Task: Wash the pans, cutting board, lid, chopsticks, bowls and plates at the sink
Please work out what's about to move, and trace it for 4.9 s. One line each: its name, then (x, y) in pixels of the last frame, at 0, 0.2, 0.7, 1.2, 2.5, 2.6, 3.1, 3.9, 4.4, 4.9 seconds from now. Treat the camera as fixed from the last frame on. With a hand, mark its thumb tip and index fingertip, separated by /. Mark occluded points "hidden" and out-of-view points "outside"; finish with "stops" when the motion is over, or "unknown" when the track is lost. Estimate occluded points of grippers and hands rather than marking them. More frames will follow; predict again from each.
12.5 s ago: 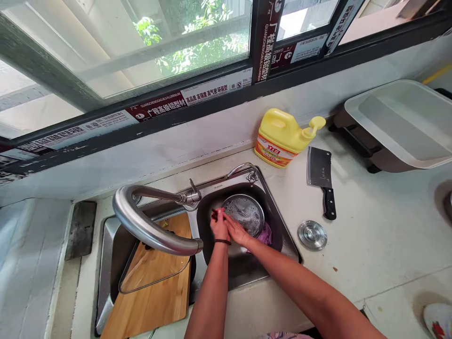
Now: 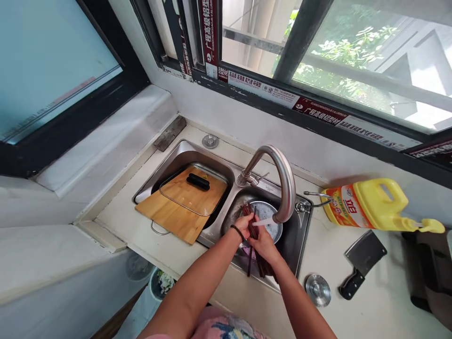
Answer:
bundle of dark brown chopsticks: (256, 241) (262, 241) (265, 245) (261, 236) (262, 233) (263, 237) (263, 243) (249, 227) (255, 228) (264, 228)
left hand: (255, 214)/(256, 217) (257, 215)/(259, 216) (256, 213)/(261, 213) (266, 221)/(264, 218) (265, 219)/(262, 221) (266, 220)/(262, 222) (263, 224)/(262, 225) (241, 209)/(243, 211) (254, 214)/(256, 216) (268, 199)/(265, 196)
right hand: (248, 241)/(252, 223) (256, 242)/(260, 232) (258, 249)/(259, 245) (254, 248)/(254, 239) (258, 248)/(257, 239) (257, 252)/(256, 240) (258, 256)/(255, 254) (275, 231)/(260, 230) (260, 249)/(265, 225) (266, 246)/(266, 241)

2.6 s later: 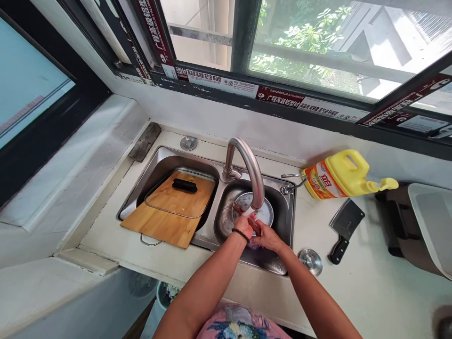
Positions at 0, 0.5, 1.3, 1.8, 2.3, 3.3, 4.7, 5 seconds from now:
bundle of dark brown chopsticks: (254, 226) (254, 231) (240, 220) (245, 219) (253, 217) (270, 232) (259, 243) (262, 243)
left hand: (254, 209)/(251, 212) (251, 214)/(251, 215) (229, 204)/(231, 205) (241, 206)/(245, 208) (252, 189)/(249, 186) (233, 223)/(230, 219) (258, 247)/(255, 246) (279, 253)/(275, 253)
right hand: (250, 241)/(249, 230) (251, 244)/(248, 243) (265, 218)/(252, 220) (253, 238)/(255, 214) (258, 234)/(258, 229) (289, 257)/(281, 249) (256, 273)/(257, 264) (250, 263)/(252, 255)

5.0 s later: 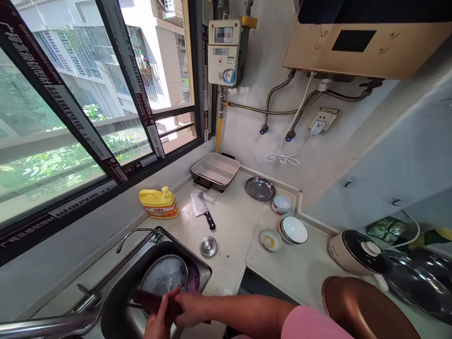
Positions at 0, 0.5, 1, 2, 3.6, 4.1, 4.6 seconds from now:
bundle of dark brown chopsticks: (161, 304) (284, 232) (315, 259) (319, 232) hidden hidden (190, 217)
small white bowl with yellow residue: (270, 240) (270, 240) (270, 240) (225, 229) (153, 321) outside outside
left hand: (168, 291)/(175, 290) (179, 270)/(178, 271) (264, 240)/(255, 238) (223, 240)/(219, 233) outside outside outside
right hand: (174, 328)/(172, 319) (274, 240)/(273, 240) (307, 265)/(309, 269) (311, 247)/(318, 247) unknown

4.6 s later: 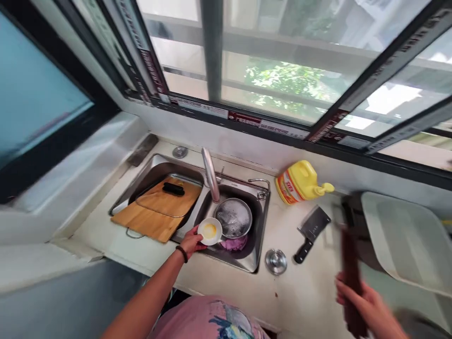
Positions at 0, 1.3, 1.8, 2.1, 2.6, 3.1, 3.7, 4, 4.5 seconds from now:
bundle of dark brown chopsticks: (352, 278) outside outside outside outside hidden hidden hidden hidden
small white bowl with yellow residue: (210, 231) (213, 225) (208, 226) (208, 225) (203, 220) (209, 220) (219, 218) (226, 214) (228, 214)
left hand: (205, 241)/(205, 226) (206, 231)/(212, 222) (201, 232)/(205, 225) (200, 232)/(204, 223) (196, 228)/(200, 220) (203, 224)/(204, 216) (217, 220)/(216, 211) (228, 216)/(225, 210) (225, 217)/(224, 208)
right hand: (332, 289)/(331, 290) outside outside outside (227, 269)/(237, 256) (233, 238)/(230, 234) (237, 222)/(236, 220) (238, 233)/(239, 229) (227, 239)/(233, 242)

